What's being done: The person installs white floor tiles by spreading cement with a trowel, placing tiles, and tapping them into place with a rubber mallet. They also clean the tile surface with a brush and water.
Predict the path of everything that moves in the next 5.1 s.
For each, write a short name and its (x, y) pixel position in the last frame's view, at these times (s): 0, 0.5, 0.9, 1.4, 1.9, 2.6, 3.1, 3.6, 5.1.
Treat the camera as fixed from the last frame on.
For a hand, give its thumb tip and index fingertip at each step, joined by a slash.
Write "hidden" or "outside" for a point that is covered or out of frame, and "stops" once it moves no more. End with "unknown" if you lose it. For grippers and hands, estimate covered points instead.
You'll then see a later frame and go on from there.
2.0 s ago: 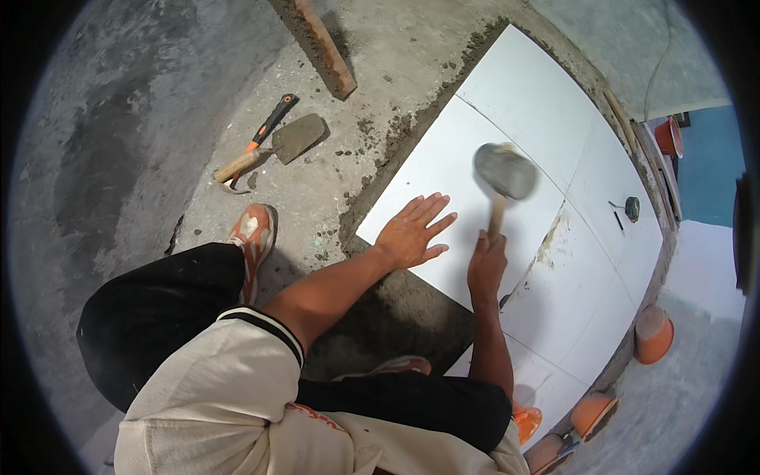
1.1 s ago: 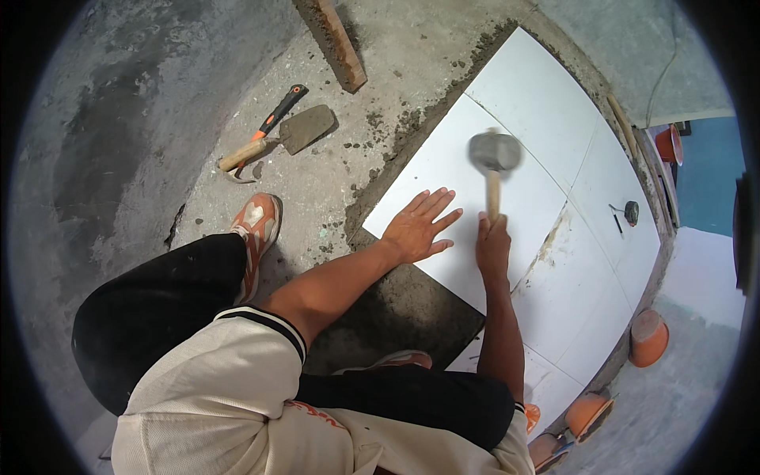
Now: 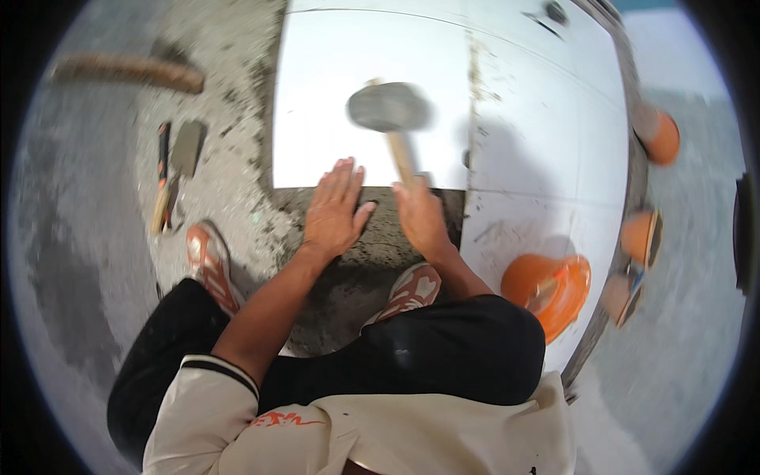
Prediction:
rubber mallet with wooden handle: (391, 115) (448, 177) (524, 170) (501, 151) (418, 195) (418, 150) (406, 106) (447, 122) (422, 84)
left hand: (372, 201)/(361, 166) (375, 147)/(369, 117) (381, 149)/(371, 118) (392, 202)/(381, 168) (373, 209)/(372, 181) (372, 203)/(378, 178) (391, 197)/(389, 146) (397, 196)/(396, 145) (421, 134)/(411, 111)
right hand: (396, 188)/(410, 189) (429, 223)/(444, 219) (468, 230)/(474, 216) (451, 222)/(451, 220) (416, 232)/(434, 225) (418, 218)/(434, 219) (457, 150)/(472, 151) (463, 107)/(472, 111) (409, 104)/(413, 96)

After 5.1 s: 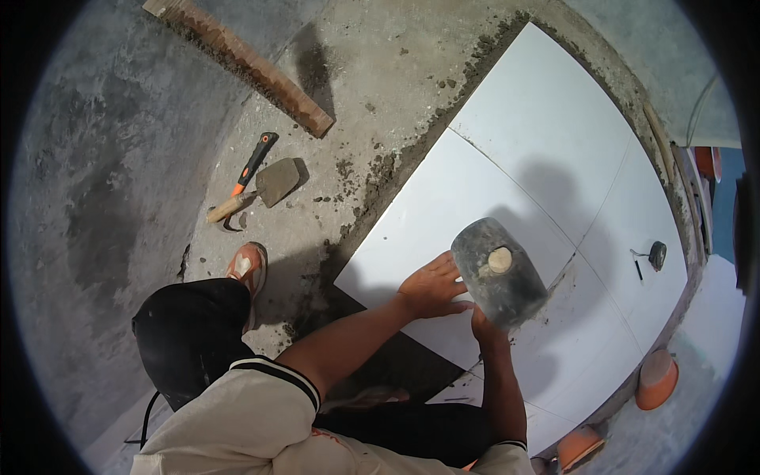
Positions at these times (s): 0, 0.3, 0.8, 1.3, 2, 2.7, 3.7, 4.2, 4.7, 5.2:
rubber mallet with wooden handle: (498, 275) (493, 229) (502, 276) (516, 320) (526, 343) (539, 289) (485, 365) (543, 421) (510, 349) (513, 279)
left hand: (466, 312)/(473, 286) (469, 305)/(478, 278) (430, 330)/(440, 303) (427, 333)/(438, 306) (476, 171)/(472, 131) (458, 214)/(459, 177) (551, 252)/(566, 225) (494, 338)/(517, 315) (447, 337)/(476, 317) (468, 268)/(478, 235)
right hand: (474, 287)/(484, 279) (477, 279)/(489, 279) (467, 331)/(469, 332) (448, 335)/(459, 334) (473, 368)/(467, 365) (478, 330)/(475, 330) (442, 385)/(442, 382) (493, 417)/(487, 409) (461, 377)/(453, 374) (462, 321)/(469, 323)

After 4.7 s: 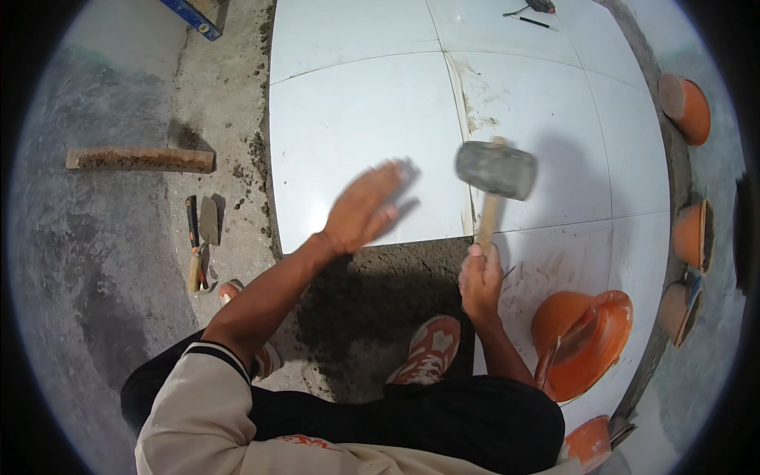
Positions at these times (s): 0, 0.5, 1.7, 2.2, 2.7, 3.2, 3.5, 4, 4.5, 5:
rubber mallet with wooden handle: (494, 177) (410, 115) (397, 240) (422, 237) (398, 230) (415, 229) (426, 224) (423, 212) (598, 245) (605, 241)
left hand: (401, 210)/(406, 169) (369, 146)/(347, 116) (359, 141)/(348, 110) (366, 139)/(355, 109) (366, 137)/(351, 109) (370, 138)/(356, 109) (371, 139)/(357, 110) (372, 139)/(357, 110) (459, 173)/(436, 121) (476, 247)/(462, 183)
right hand: (477, 248)/(472, 255) (408, 188)/(424, 188) (421, 281)/(439, 274) (431, 286)/(446, 285) (425, 289)/(445, 282) (433, 282)/(450, 280) (436, 275)/(454, 276) (439, 273)/(458, 276) (537, 295)/(528, 301) (548, 294)/(534, 301)

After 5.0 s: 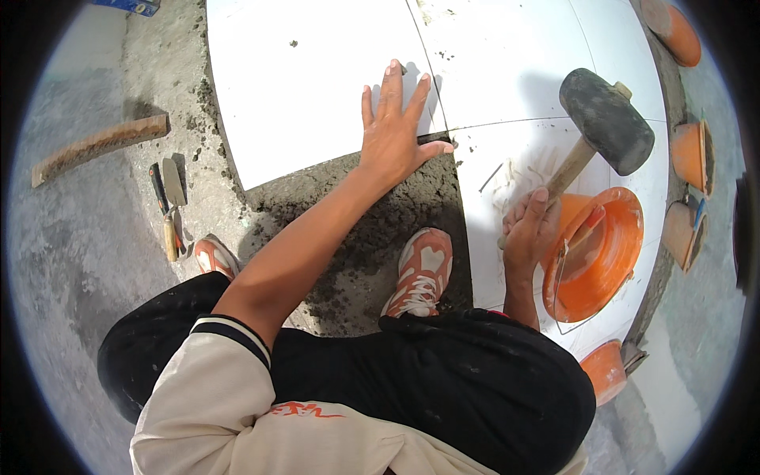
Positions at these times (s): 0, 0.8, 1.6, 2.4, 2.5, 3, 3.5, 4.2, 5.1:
rubber mallet with wooden handle: (602, 127) (398, 25) (332, 5) (367, 42) (347, 65) (372, 0) (351, 38) (355, 42) (326, 91)
left hand: (451, 145)/(422, 76) (295, 1)/outside (260, 12)/outside (258, 20)/(236, 6) (254, 27)/(229, 14) (281, 83)/(253, 63) (309, 123)/(279, 102) (318, 158)/(290, 129) (290, 162)/(257, 141)
right hand: (544, 190)/(529, 201) (413, 97)/(419, 106) (362, 59)/(381, 62) (365, 110)/(380, 107) (363, 125)/(379, 122) (373, 80)/(381, 90) (381, 108)/(394, 121) (358, 130)/(377, 131) (350, 162)/(366, 161)

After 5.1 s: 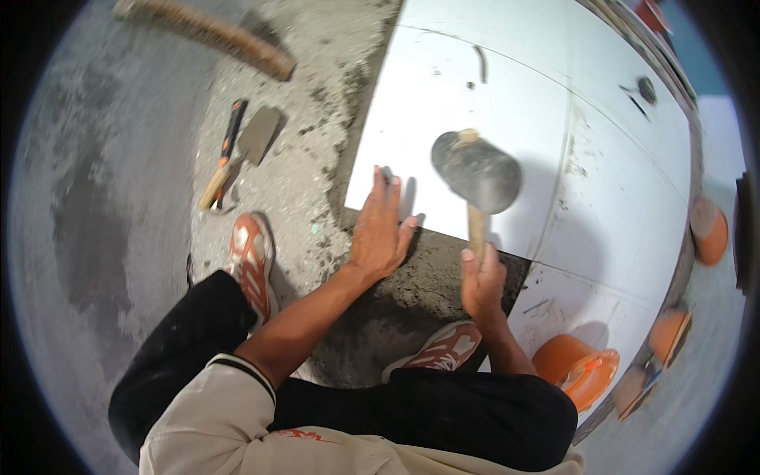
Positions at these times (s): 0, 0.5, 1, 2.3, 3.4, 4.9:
rubber mallet with wooden handle: (476, 178) (496, 234) (627, 321) (562, 339) (557, 325) (554, 418)
left hand: (413, 217)/(395, 176) (505, 134)/(507, 96) (536, 209)/(567, 195) (522, 262)/(535, 242) (506, 207)/(511, 181) (588, 379)/(592, 378)
right hand: (463, 250)/(470, 254) (474, 291)/(477, 290) (570, 339)/(553, 330) (583, 350)/(584, 342) (565, 324)/(565, 318) (550, 419)/(549, 411)

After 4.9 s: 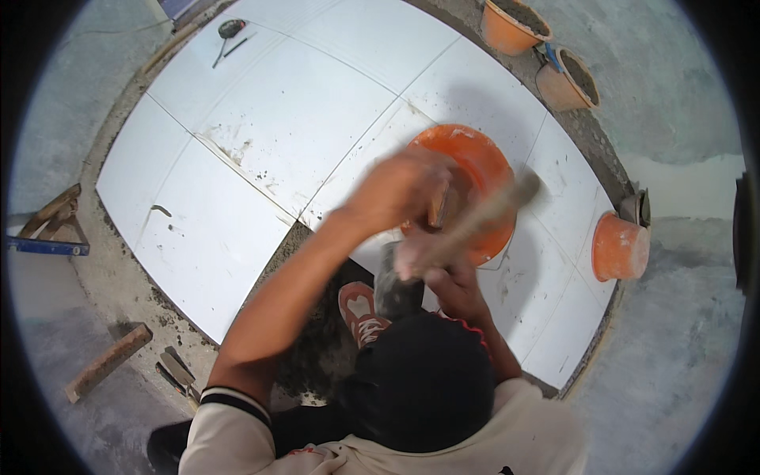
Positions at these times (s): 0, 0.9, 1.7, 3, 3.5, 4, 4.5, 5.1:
rubber mallet with wooden handle: (425, 261) (537, 277) (548, 270) (198, 171) (172, 217) (169, 203) (173, 223) (177, 245)
left hand: (427, 186)/(434, 177) (464, 183)/(464, 179) (461, 195)/(462, 190) (141, 247)/(131, 246) (149, 249)/(137, 245) (148, 251)/(137, 246) (145, 250)/(134, 244) (143, 247)/(133, 242)
right hand: (417, 270)/(407, 266) (547, 275)/(531, 265) (555, 261)/(555, 260) (237, 212)/(241, 214) (198, 243)/(212, 245) (192, 252)/(205, 248) (200, 260)/(208, 250) (207, 262)/(214, 251)

